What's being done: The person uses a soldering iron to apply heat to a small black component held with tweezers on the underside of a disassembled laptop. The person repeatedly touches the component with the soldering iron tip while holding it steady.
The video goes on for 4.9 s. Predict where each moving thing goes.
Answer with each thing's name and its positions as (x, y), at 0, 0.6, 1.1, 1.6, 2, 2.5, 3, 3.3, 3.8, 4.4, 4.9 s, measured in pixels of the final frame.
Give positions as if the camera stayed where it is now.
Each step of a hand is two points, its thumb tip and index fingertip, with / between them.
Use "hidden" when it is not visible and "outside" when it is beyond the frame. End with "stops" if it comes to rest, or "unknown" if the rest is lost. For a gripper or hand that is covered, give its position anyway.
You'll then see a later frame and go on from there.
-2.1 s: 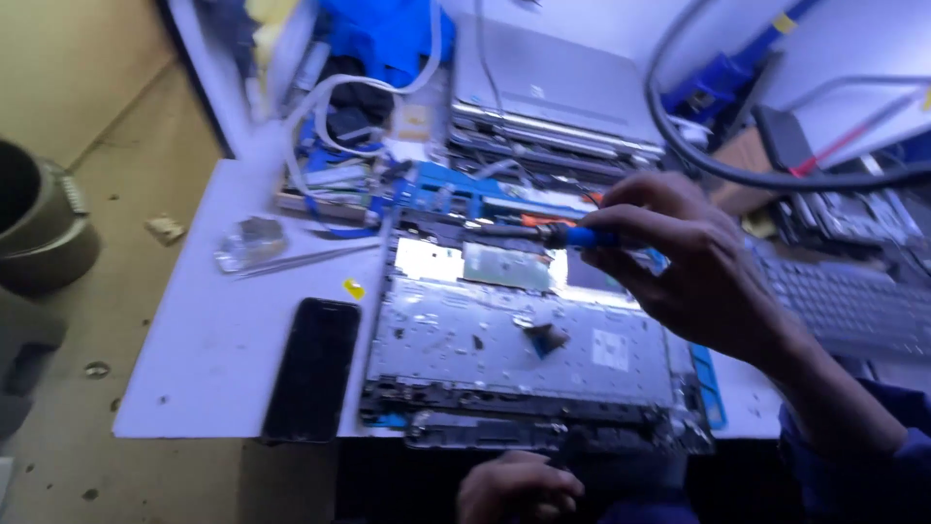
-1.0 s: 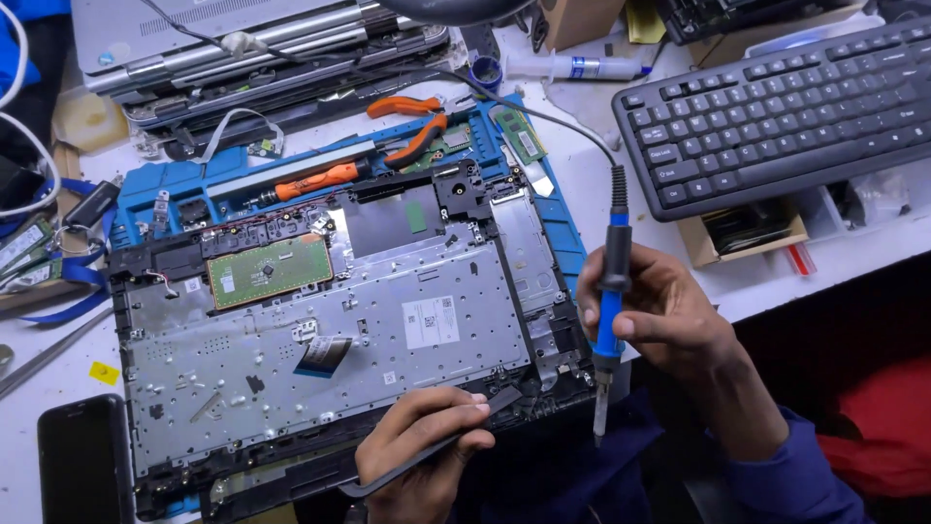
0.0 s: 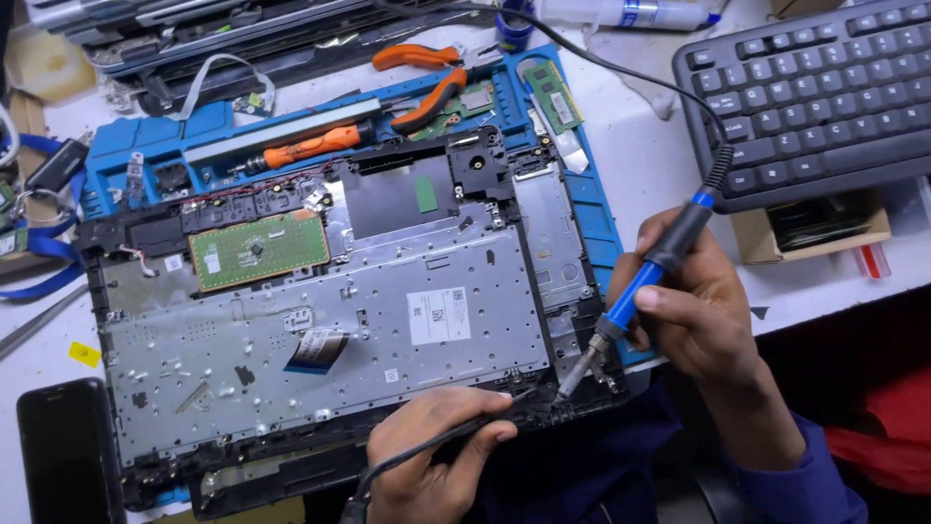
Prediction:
thin black plastic strip: (441, 440) (451, 433) (458, 424) (452, 430) (457, 429) (457, 428) (458, 429) stops
right hand: (641, 294)/(645, 251) (627, 294)/(643, 259) (618, 298)/(626, 257) (617, 297)/(630, 260) stops

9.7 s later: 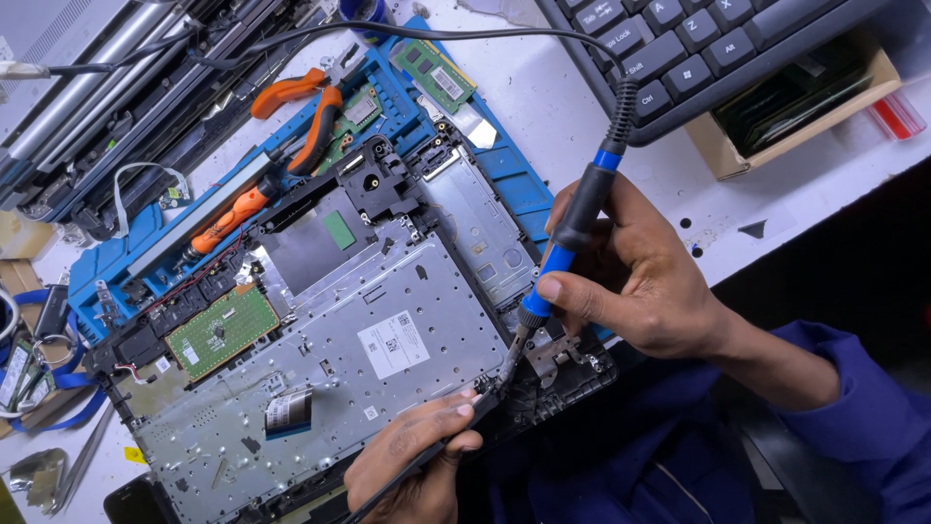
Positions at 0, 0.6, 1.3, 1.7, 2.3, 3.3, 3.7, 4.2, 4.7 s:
blue and black soldering iron: (557, 262) (553, 268) (560, 260) (556, 266) (580, 252) (633, 296) (620, 288) (607, 295) (608, 302)
thin black plastic strip: (420, 458) (420, 459) (420, 459) (420, 458) (422, 436) (412, 441) (413, 450) stops
left hand: (480, 427)/(470, 409) (480, 425)/(469, 410) (480, 428)/(471, 414) (480, 428)/(475, 413) (468, 415)/(468, 404) (476, 412)/(458, 404) (476, 416)/(455, 405) (466, 418)/(450, 407) (463, 421)/(457, 403)
right hand: (541, 288)/(557, 232) (536, 296)/(552, 233) (546, 285)/(559, 229) (540, 293)/(556, 236) (562, 271)/(572, 223) (593, 320)/(628, 283) (586, 298)/(595, 295) (573, 308)/(582, 303) (574, 317)/(582, 309)

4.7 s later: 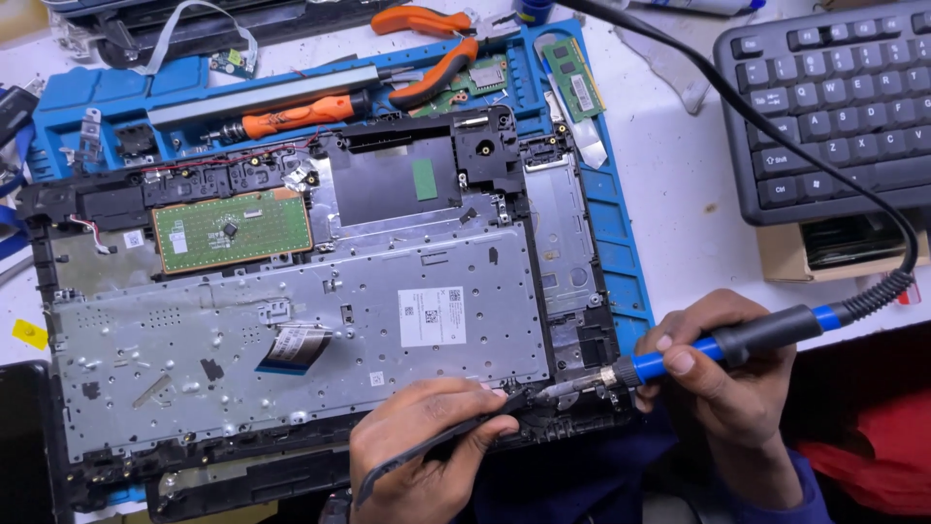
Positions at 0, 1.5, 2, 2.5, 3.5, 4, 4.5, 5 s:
blue and black soldering iron: (704, 351) (694, 345) (699, 339) (700, 344) (698, 343) (705, 343) (689, 331) (685, 341)
thin black plastic strip: (439, 438) (455, 427) (450, 427) (439, 437) (438, 440) (437, 439) (436, 446) (430, 447)
left hand: (512, 419)/(501, 398) (511, 401)/(500, 392) (507, 398)/(499, 394) (512, 399)/(500, 392) (513, 410)/(504, 396) (507, 412)/(498, 401) (508, 418)/(498, 404) (497, 422)/(488, 407)

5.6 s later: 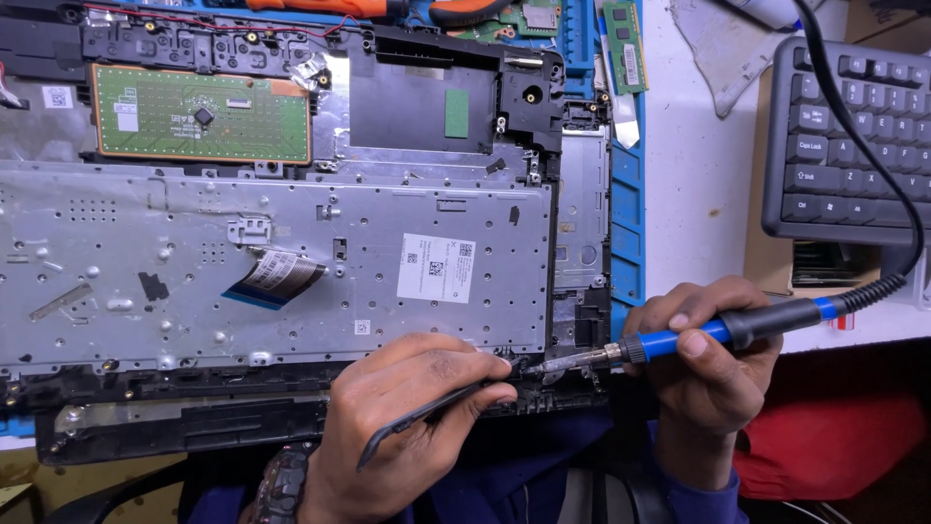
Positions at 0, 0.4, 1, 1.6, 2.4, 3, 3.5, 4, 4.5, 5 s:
thin black plastic strip: (436, 406) (436, 408) (435, 408) (433, 410) (425, 413) (425, 414) (398, 419) (395, 437) (400, 441) (398, 446)
left hand: (514, 388)/(502, 372) (512, 388)/(505, 373) (512, 388)/(502, 373) (510, 391)/(501, 374) (507, 392)/(499, 376) (510, 394)/(497, 374) (492, 386)/(481, 370) (484, 396)/(484, 378) (483, 394)/(489, 384) (489, 405)/(494, 393)

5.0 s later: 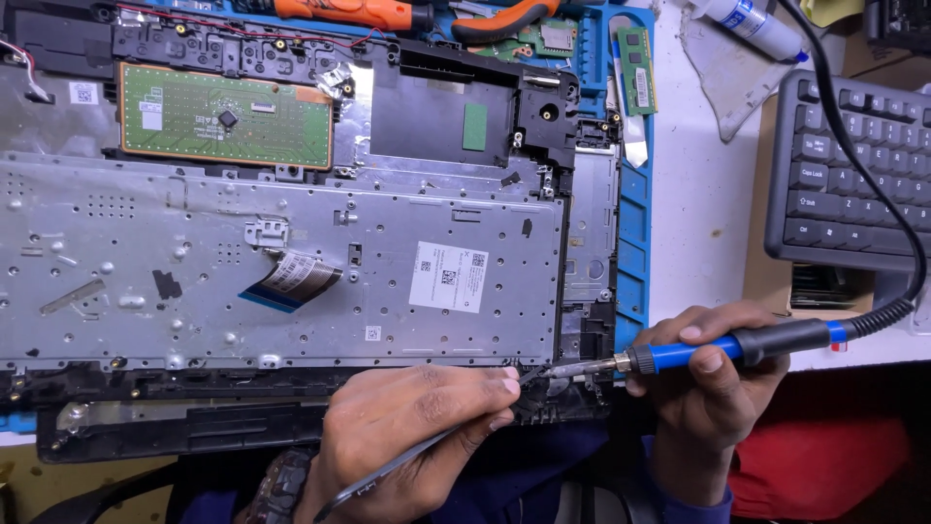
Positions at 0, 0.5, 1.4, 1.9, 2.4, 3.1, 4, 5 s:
blue and black soldering iron: (722, 348) (725, 347) (717, 333) (711, 337) (705, 320) (694, 310) (691, 315) (651, 295)
thin black plastic strip: (417, 450) (415, 448) (393, 448) (390, 452) (389, 450) (383, 449) (385, 450) (368, 455)
left hand: (508, 411)/(513, 400) (509, 412)/(511, 398) (493, 418)/(493, 402) (489, 423)/(489, 407) (491, 421)/(487, 409) (485, 417)/(484, 408) (487, 419)/(486, 406) (467, 422)/(466, 407)
right hand: (698, 354)/(691, 339) (702, 352)/(693, 340) (752, 369)/(700, 332) (691, 362)/(683, 340) (690, 338)/(676, 325) (682, 315)/(664, 316) (678, 322)/(660, 319) (657, 299)/(629, 300)

